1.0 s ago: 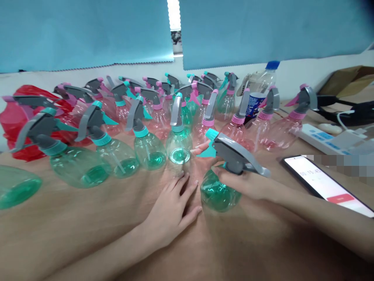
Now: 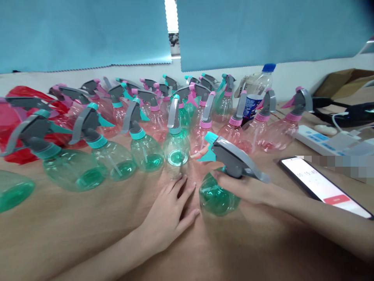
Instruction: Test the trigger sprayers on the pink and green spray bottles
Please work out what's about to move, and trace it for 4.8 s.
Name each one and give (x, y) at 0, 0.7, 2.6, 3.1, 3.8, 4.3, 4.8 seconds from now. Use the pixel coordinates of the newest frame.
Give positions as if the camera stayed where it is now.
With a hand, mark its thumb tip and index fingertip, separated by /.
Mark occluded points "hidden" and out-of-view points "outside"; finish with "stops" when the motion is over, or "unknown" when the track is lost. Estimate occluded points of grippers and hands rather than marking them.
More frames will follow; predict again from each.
right hand: (211, 173)/(198, 163) (212, 174)/(195, 151) unknown

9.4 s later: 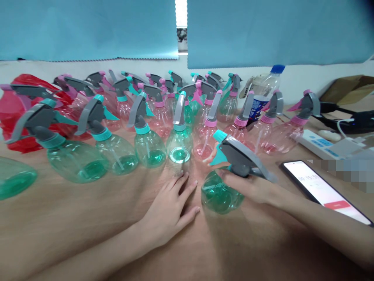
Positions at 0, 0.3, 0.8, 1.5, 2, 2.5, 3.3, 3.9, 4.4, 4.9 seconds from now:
green spray bottle with grey and teal trigger: (230, 178) (229, 178) (229, 178) (221, 186) (141, 222) outside (9, 174) (15, 163) stops
green spray bottle with grey and teal trigger: (65, 151) (65, 151) (65, 151) (65, 151) (65, 151) (65, 151) (67, 161) (77, 160) (105, 226) (200, 196)
left hand: (198, 209)/(197, 183) (198, 209)/(197, 182) (198, 208)/(197, 183) (201, 216)/(198, 184) (155, 248)/(141, 202) unknown
right hand: (218, 172)/(211, 164) (216, 173)/(201, 153) (215, 173)/(198, 147) (204, 174)/(192, 153) (95, 224)/(104, 190) outside (38, 186)/(67, 142) (45, 182)/(69, 151) outside/(76, 229) (175, 206)/(176, 174)

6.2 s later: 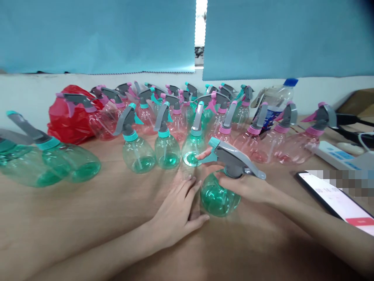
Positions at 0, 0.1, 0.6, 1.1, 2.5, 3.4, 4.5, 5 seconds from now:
left hand: (209, 219)/(202, 183) (208, 219)/(202, 184) (208, 219)/(204, 189) (209, 218)/(202, 191) (206, 214)/(202, 189) (207, 214)/(202, 188) (207, 213)/(202, 187) (207, 214)/(202, 190)
right hand: (218, 177)/(205, 159) (218, 177)/(205, 160) (219, 176)/(213, 169) (215, 176)/(200, 154) (218, 176)/(198, 156) (217, 175)/(200, 157) (218, 172)/(213, 164) (212, 171)/(200, 147)

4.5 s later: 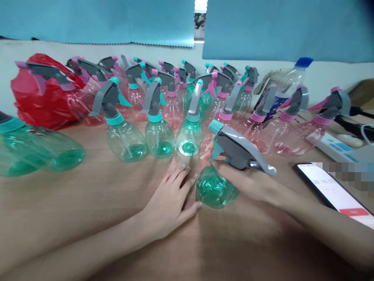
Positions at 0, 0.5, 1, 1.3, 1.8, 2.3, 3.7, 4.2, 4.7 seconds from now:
right hand: (215, 164)/(210, 154) (209, 162)/(195, 135) (205, 159)/(194, 135) (208, 164)/(194, 135) (211, 164)/(195, 139) (214, 165)/(195, 142) (206, 160)/(194, 132) (200, 169)/(196, 144) (208, 161)/(195, 139)

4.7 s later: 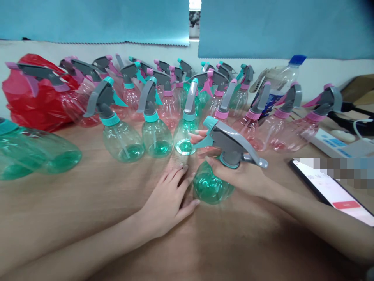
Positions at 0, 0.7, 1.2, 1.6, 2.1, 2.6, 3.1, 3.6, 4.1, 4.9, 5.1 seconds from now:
green spray bottle with grey and teal trigger: (221, 167) (221, 168) (222, 168) (221, 167) (222, 167) (222, 168) (222, 168) (223, 171) (222, 171) (221, 176) (202, 175)
left hand: (199, 203)/(194, 179) (199, 203)/(194, 178) (199, 202)/(194, 178) (199, 202)/(194, 178) (198, 203)/(193, 178) (199, 202)/(194, 178) (198, 203)/(193, 179) (198, 201)/(194, 176) (199, 203)/(195, 175) (197, 205)/(193, 180) (169, 212)/(172, 190)
right hand: (204, 159)/(191, 138) (210, 164)/(200, 147) (210, 162)/(205, 151) (206, 161)/(192, 134) (208, 163)/(189, 134) (211, 164)/(188, 134) (210, 164)/(191, 140) (212, 165)/(206, 154) (206, 164)/(191, 146) (216, 193)/(225, 166) (195, 192)/(206, 166)

